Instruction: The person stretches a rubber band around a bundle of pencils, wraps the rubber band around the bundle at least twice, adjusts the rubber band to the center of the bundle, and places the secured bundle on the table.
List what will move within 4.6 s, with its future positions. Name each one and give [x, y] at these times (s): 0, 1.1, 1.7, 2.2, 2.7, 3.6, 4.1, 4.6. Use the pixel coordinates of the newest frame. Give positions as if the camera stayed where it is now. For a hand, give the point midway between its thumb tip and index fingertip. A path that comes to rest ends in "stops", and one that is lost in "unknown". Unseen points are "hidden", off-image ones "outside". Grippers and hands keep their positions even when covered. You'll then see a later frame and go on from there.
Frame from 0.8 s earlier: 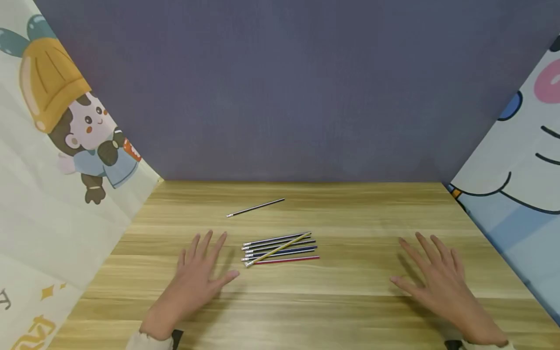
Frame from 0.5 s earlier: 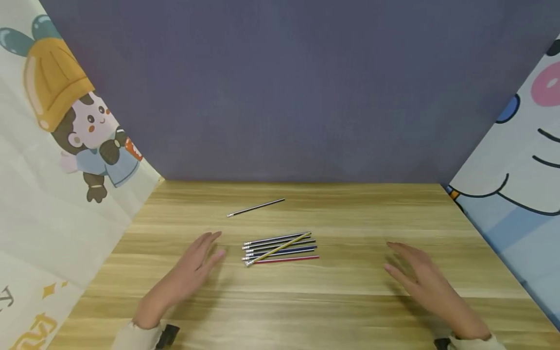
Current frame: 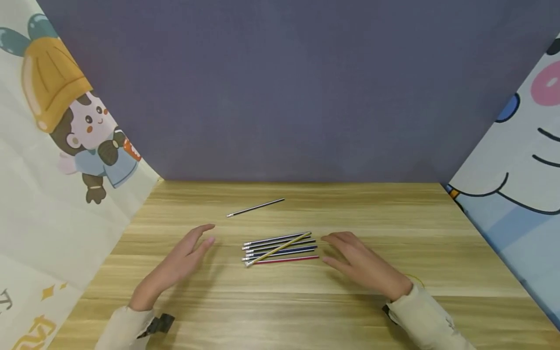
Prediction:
single dark striped pencil: [256, 207] [256, 206] [258, 210] [261, 211] [272, 224] [287, 243] stops
left hand: [213, 233] [217, 201] [224, 206] [228, 207] [235, 215] [257, 242] [241, 228] [251, 226]
right hand: [325, 250] [288, 203] [287, 206] [287, 208] [299, 220] [314, 251] [309, 229] [322, 220]

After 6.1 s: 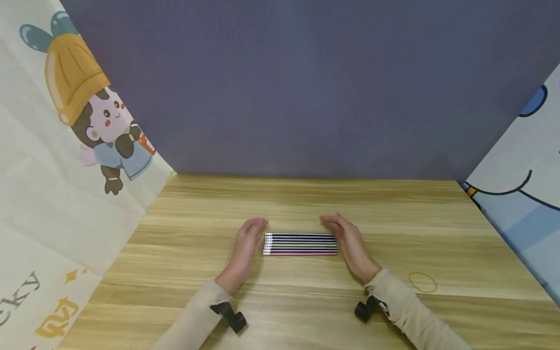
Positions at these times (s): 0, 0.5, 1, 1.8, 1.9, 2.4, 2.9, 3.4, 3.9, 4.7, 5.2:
bundle of striped pencils: [300, 244] [301, 248] [302, 248] [301, 251] [300, 252] [300, 252] [301, 249] [302, 251] [302, 252] [301, 256] [302, 259]
left hand: [264, 223] [266, 225] [268, 226] [268, 228] [269, 229] [277, 254] [278, 247] [279, 252] [282, 254] [282, 265] [282, 267]
right hand: [332, 216] [334, 219] [332, 220] [329, 222] [327, 223] [327, 251] [326, 248] [326, 253] [325, 256] [322, 259] [325, 268]

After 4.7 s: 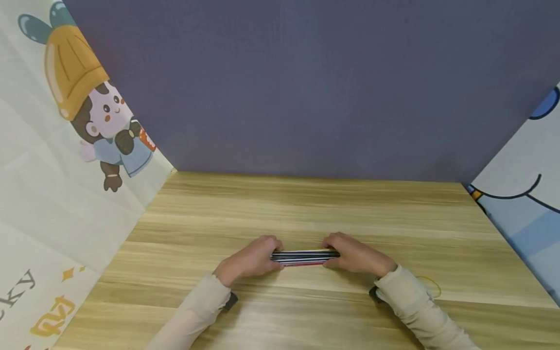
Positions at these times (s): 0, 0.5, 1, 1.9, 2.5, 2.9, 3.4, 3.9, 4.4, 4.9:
bundle of striped pencils: [304, 258] [304, 261] [304, 260] [316, 262] [312, 262] [313, 266] [310, 268] [306, 257] [310, 282] [309, 288]
left hand: [284, 267] [284, 269] [286, 269] [303, 289] [317, 290] [327, 290] [321, 281] [304, 246] [341, 292] [337, 291]
right hand: [324, 262] [327, 270] [326, 267] [331, 259] [328, 224] [330, 217] [323, 239] [326, 237] [311, 244] [311, 225]

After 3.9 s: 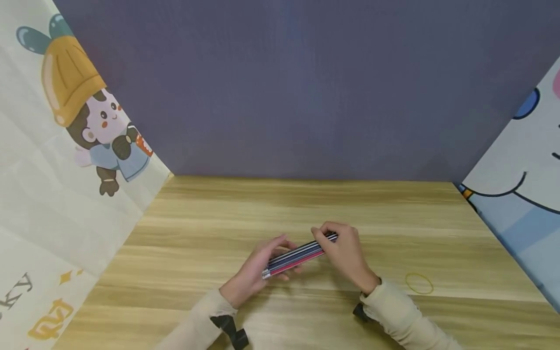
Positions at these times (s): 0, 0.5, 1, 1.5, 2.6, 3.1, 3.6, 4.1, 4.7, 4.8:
bundle of striped pencils: [299, 256] [302, 279] [302, 286] [278, 284] stops
yellow rubber band: [419, 283] [419, 283] [419, 283] hidden [417, 286] [416, 284] [422, 257] [390, 267] [379, 266] [370, 266]
left hand: [297, 245] [332, 289] [329, 288] [305, 283] [301, 280] [301, 281] [302, 284] stops
right hand: [317, 236] [303, 243] [303, 224] [350, 233] [426, 278] [426, 275] [430, 242] [395, 263] [378, 268] [371, 266]

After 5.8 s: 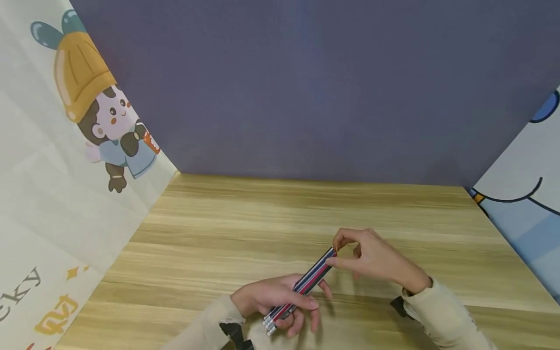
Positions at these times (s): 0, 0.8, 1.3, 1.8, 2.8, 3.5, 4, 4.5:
bundle of striped pencils: [301, 289] [298, 281] [291, 264] [296, 262] [307, 274] [285, 256] [284, 252] [283, 251]
yellow rubber band: [336, 252] [334, 256] [324, 236] [325, 261] [331, 260] [312, 233] [308, 226] [306, 224]
left hand: [328, 305] [324, 295] [317, 266] [321, 265] [313, 279] [300, 261] [303, 258] [303, 256]
right hand: [335, 260] [334, 267] [338, 242] [327, 273] [331, 250] [326, 251] [325, 256] [329, 240]

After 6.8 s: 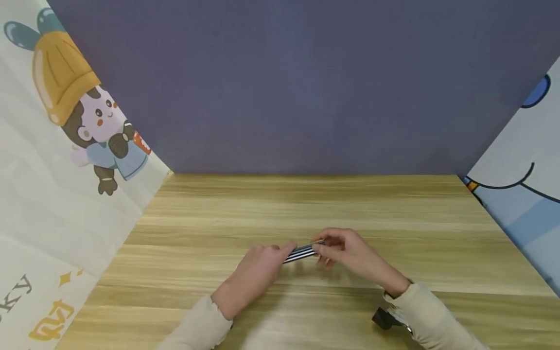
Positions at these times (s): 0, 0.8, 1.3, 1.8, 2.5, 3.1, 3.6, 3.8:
bundle of striped pencils: [287, 257] [298, 225] [309, 225] [308, 223] [318, 231] stops
yellow rubber band: [315, 249] [334, 223] [343, 223] [342, 221] [343, 228] [341, 229] stops
left hand: [286, 258] [277, 205] [280, 197] [279, 196] [290, 206] stops
right hand: [317, 244] [337, 222] [340, 224] [344, 222] [340, 228] [344, 231] [337, 235] [342, 232]

